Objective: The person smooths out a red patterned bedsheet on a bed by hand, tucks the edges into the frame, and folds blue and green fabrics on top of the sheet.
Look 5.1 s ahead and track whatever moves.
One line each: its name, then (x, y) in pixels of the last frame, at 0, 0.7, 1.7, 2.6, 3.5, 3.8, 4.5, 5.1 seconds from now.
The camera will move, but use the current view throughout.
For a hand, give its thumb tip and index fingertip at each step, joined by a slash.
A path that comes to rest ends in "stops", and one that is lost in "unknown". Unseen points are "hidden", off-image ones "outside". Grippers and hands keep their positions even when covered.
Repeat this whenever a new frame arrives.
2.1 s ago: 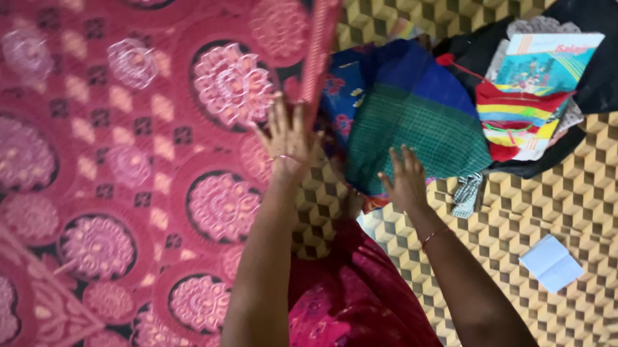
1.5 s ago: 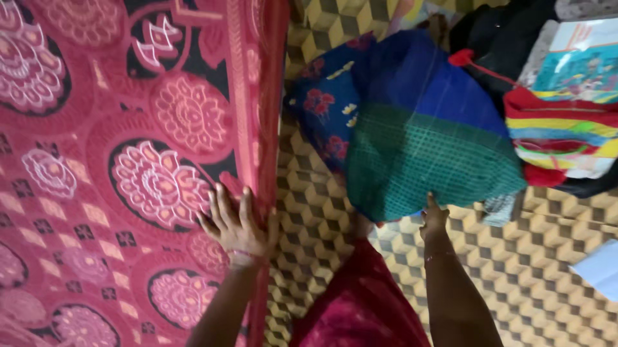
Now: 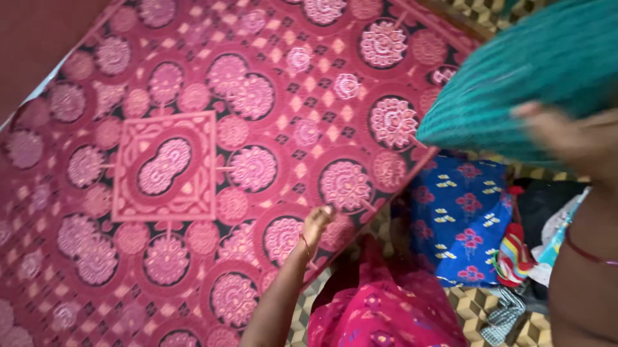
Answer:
blue and green folded fabric: hidden (289, 147) (287, 151) (303, 175) (302, 166) (291, 168) (296, 171) (297, 162)
left hand: (327, 212)/(333, 209) (274, 250)/(272, 245) (325, 222)/(298, 212) (291, 313)/(278, 331) (223, 158)/(211, 164) (190, 155)/(184, 160) (202, 166)/(199, 172) (206, 173)/(197, 178)

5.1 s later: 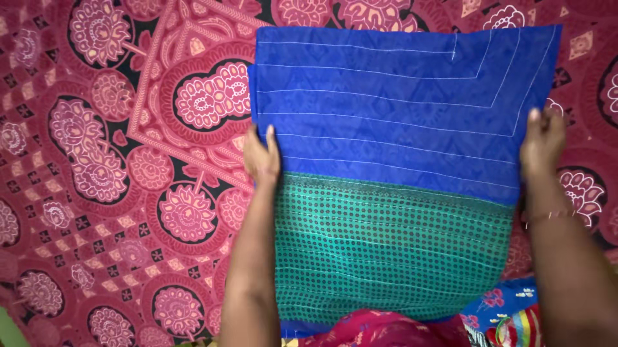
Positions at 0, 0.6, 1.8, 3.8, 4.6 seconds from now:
blue and green folded fabric: (398, 178) (388, 179) (465, 306) (477, 46) (388, 137)
left hand: (268, 127)/(252, 124) (266, 167)/(249, 175) (145, 280)/(162, 254) (106, 147)/(97, 105) (271, 203)/(268, 206)
right hand: (532, 116)/(538, 115) (516, 186)/(514, 193) outside unknown

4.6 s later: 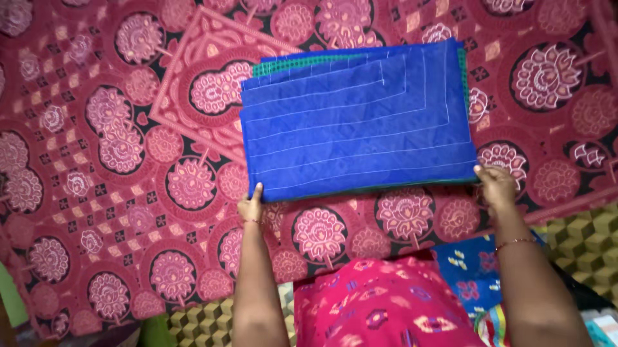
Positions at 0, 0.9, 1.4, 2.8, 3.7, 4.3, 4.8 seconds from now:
blue and green folded fabric: (357, 125) (362, 128) (367, 112) (356, 119) (362, 114) stops
left hand: (261, 181)/(260, 187) (266, 123)/(252, 122) (259, 99)/(246, 92) (448, 97)/(437, 65) (320, 108)/(304, 80) (342, 135)/(333, 109) (325, 145)/(307, 122)
right hand: (473, 162)/(473, 165) (431, 79)/(439, 70) (466, 72)/(480, 57) (440, 89)/(454, 70) (426, 73)/(440, 54) (377, 115)/(389, 88) (381, 128)/(403, 107)

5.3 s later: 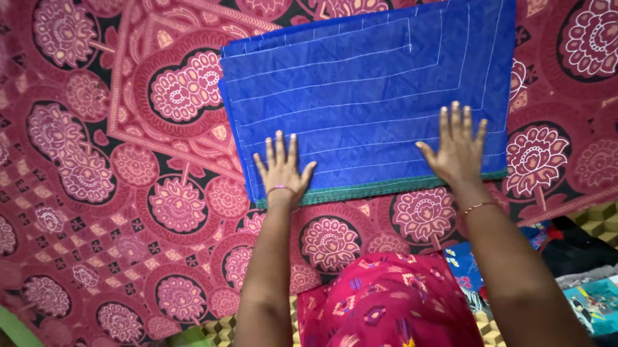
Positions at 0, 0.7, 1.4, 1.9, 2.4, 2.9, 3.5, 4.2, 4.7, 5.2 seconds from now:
blue and green folded fabric: (369, 104) (369, 111) (368, 103) (368, 106) (419, 190) (382, 157) (371, 141) (373, 144) stops
left hand: (316, 161)/(292, 132) (350, 187)/(333, 153) (286, 214)/(281, 189) (268, 203)/(259, 179) (211, 247)/(156, 244) (252, 151)/(218, 123) (269, 212)/(248, 213) (337, 220)/(323, 206) (373, 220)/(365, 208) (362, 205)/(359, 204)
right hand: (416, 141)/(444, 107) (409, 151)/(434, 119) (461, 187)/(473, 155) (487, 173)/(493, 144) (581, 177)/outside (485, 100)/(526, 69) (476, 171)/(502, 158) (428, 202)/(433, 180) (408, 206)/(407, 199) (406, 204)/(406, 197)

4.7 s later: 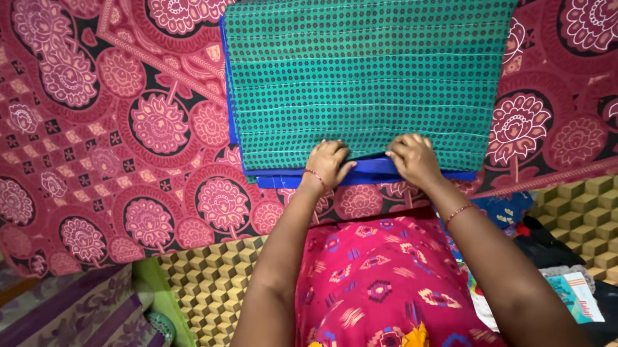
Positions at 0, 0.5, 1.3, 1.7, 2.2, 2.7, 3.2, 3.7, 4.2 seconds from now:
blue and green folded fabric: (365, 87) (367, 89) (366, 94) (364, 94) (359, 97) (364, 82) (364, 75) (369, 58) (368, 63)
left hand: (353, 164)/(348, 152) (344, 147)/(342, 147) (260, 167)/(262, 162) (250, 168)/(251, 160) (241, 180)/(244, 174) (327, 168)/(322, 153) (343, 168)/(350, 161) (389, 67)/(384, 39) (329, 58)/(302, 27)
right hand: (389, 155)/(390, 150) (387, 151)/(389, 145) (450, 166)/(446, 162) (461, 169)/(462, 158) (446, 179)/(445, 174) (398, 138)/(405, 124) (370, 83)/(376, 54) (369, 46)/(384, 13) (422, 34)/(463, 12)

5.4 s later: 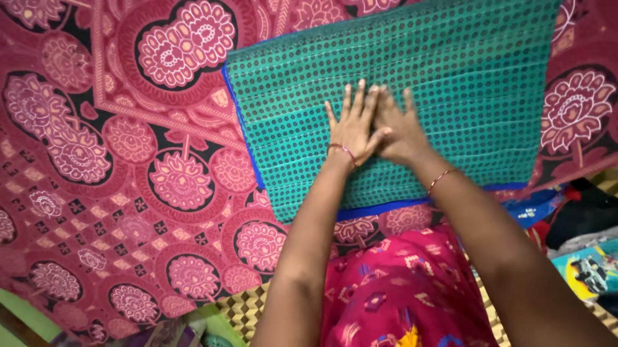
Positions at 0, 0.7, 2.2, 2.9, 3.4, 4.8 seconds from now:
blue and green folded fabric: (391, 111) (387, 120) (402, 99) stops
multicolored striped knitted bag: (537, 234) (537, 234) (537, 234) (507, 250) (526, 246) (550, 224)
left hand: (385, 133)/(367, 91) (344, 156)/(322, 128) (522, 187)/(526, 144) (513, 187)/(525, 150) (520, 189)/(535, 154) (515, 188)/(527, 153)
right hand: (360, 145)/(363, 104) (413, 115)/(440, 80) (501, 249)/(513, 248) (478, 254)/(482, 252) (515, 247)/(539, 246) (550, 237)/(582, 233)

